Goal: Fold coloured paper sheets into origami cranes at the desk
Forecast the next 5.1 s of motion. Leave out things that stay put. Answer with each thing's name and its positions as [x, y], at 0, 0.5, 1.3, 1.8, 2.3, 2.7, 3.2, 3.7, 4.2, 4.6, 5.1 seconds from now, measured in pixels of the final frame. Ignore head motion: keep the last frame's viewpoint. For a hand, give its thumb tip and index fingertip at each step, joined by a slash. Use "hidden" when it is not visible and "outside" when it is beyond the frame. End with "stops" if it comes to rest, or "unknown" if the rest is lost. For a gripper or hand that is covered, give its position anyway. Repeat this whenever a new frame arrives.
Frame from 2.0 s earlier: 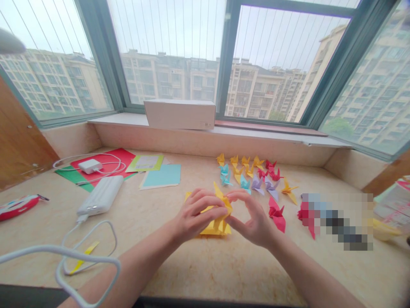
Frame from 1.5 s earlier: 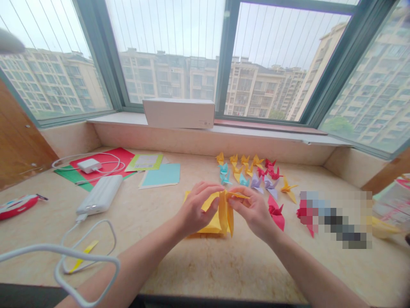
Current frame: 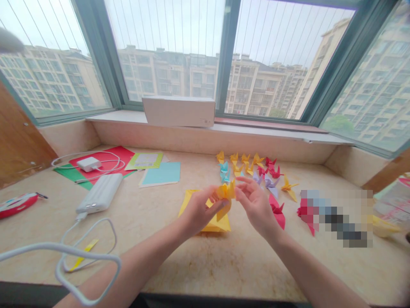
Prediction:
left hand: [227, 201]/[226, 199] [229, 201]/[228, 198] [226, 196]/[226, 196] [224, 192]/[225, 196] [227, 195]/[216, 186] [223, 191]/[224, 194] [219, 190]/[224, 188] [225, 196]/[220, 194] [224, 198]/[221, 202] [221, 197]/[224, 200] [223, 194]/[225, 200]
right hand: [236, 188]/[236, 180] [231, 196]/[229, 198] [231, 195]/[233, 191] [230, 197]/[227, 189] [235, 195]/[233, 192] [236, 190]/[237, 182] [239, 198]/[233, 195] [232, 202]/[223, 195] [229, 208]/[223, 203] [232, 198]/[225, 193] [230, 197]/[228, 186]

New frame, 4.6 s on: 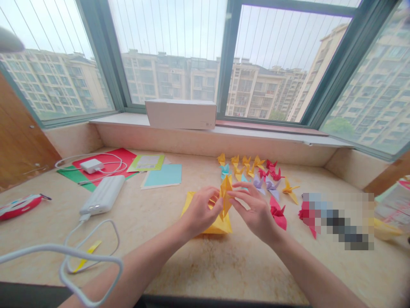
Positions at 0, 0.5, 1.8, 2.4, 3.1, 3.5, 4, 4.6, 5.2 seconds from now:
yellow origami crane paper: [225, 194] [228, 192] [229, 192] [232, 193] [230, 195] [231, 195] [234, 199] [237, 204] [228, 193]
left hand: [223, 199]/[226, 202] [225, 196]/[227, 202] [220, 190]/[219, 193] [227, 197]/[230, 193] [226, 197]/[227, 189] [224, 194]/[224, 187] [222, 190]/[224, 186] [225, 202]/[227, 187] [215, 201]/[224, 191]
right hand: [234, 200]/[227, 195] [233, 199]/[230, 188] [239, 188]/[235, 188] [245, 186]/[242, 185] [230, 198]/[228, 184] [234, 194]/[232, 191] [239, 198]/[235, 192] [238, 200]/[238, 198] [236, 193]/[235, 180]

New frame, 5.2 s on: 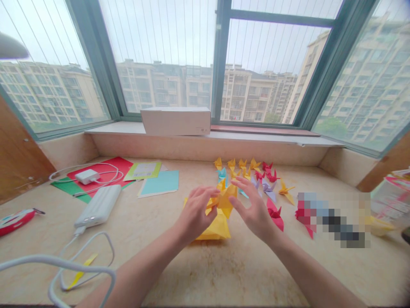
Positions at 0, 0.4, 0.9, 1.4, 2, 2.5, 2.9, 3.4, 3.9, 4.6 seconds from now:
yellow origami crane paper: [225, 198] [227, 197] [226, 195] [226, 195] [221, 194] [218, 188] [221, 195] [222, 192] [203, 213] [202, 218]
left hand: [212, 206]/[220, 196] [216, 207]/[221, 201] [214, 202]/[219, 199] [209, 207]/[223, 198] [211, 190]/[215, 194] [209, 188]/[204, 185] [209, 194]/[217, 190] [213, 194]/[214, 185] [194, 218]/[201, 217] [201, 231]/[205, 212]
right hand: [232, 197]/[231, 184] [226, 208]/[229, 207] [229, 202]/[230, 186] [238, 204]/[233, 206] [236, 211]/[229, 222] [239, 203]/[233, 209] [234, 190]/[230, 194] [237, 188]/[234, 181] [208, 220]/[203, 207] [209, 227]/[202, 221]

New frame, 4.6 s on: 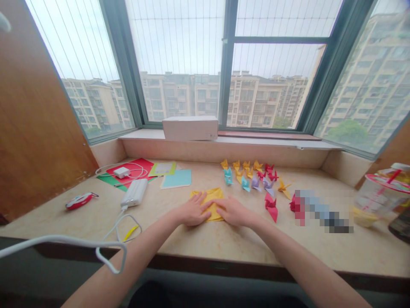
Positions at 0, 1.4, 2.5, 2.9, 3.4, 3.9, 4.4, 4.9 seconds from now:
yellow origami crane paper: [211, 204] [211, 195] [222, 209] [223, 211] [227, 211] [224, 215] stops
creased yellow paper sheet: hidden [211, 199] [221, 214] hidden hidden hidden hidden hidden
red origami crane: [271, 206] [271, 206] [271, 206] [271, 206] [265, 202] [227, 179] [224, 181] [230, 190]
left hand: [211, 213]/[213, 201] [205, 196]/[206, 200] [215, 196]/[212, 191] [231, 217]/[235, 208] [234, 216]/[235, 206] [226, 181]/[225, 186] [220, 176]/[222, 182] [226, 184]/[227, 189]
right hand: [216, 210]/[211, 207] [220, 196]/[217, 192] [229, 191]/[228, 193] [243, 192]/[237, 191] [268, 196]/[263, 198] [228, 186]/[222, 184] [240, 182]/[238, 180] [230, 193]/[228, 183]

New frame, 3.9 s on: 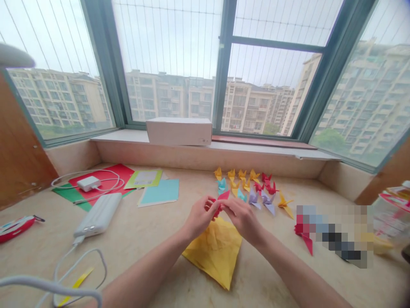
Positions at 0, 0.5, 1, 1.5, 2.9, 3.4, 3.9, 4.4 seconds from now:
red origami crane: [222, 199] [218, 204] [225, 216] [223, 209] [226, 213] [229, 205] [226, 203] [223, 205]
left hand: [222, 202]/[219, 207] [214, 196]/[216, 203] [222, 207]/[223, 212] [218, 201]/[219, 209] [221, 214]/[227, 211] [221, 214]/[225, 204] [222, 212]/[225, 206] [220, 212]/[222, 209]
right hand: [224, 208]/[216, 205] [239, 203]/[237, 200] [226, 218]/[223, 203] [233, 212]/[232, 208] [223, 215]/[226, 197] [228, 210]/[225, 196] [229, 216]/[225, 195] [230, 212]/[224, 203]

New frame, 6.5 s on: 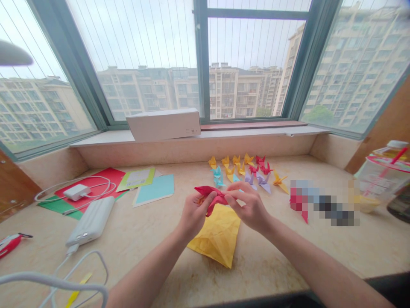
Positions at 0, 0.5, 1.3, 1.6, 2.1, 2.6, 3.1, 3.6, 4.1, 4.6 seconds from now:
red origami crane: [213, 197] [215, 202] [215, 198] [218, 197] [215, 192] [220, 195] [220, 192] [218, 193] [215, 188] [216, 190]
left hand: [218, 192]/[221, 199] [222, 198]/[224, 204] [220, 197]/[223, 196] [221, 198]/[226, 194] [218, 192]/[222, 189] [220, 194]/[225, 193] [215, 191]/[219, 187] [215, 189]/[218, 189] [214, 189]/[219, 191] [217, 192]/[219, 195]
right hand: [228, 197]/[223, 198] [223, 199]/[220, 201] [224, 200]/[220, 197] [230, 193]/[226, 192] [228, 196]/[225, 189] [229, 192]/[226, 192] [229, 187]/[226, 185] [229, 188]/[226, 187] [222, 203]/[223, 180] [227, 194]/[222, 193]

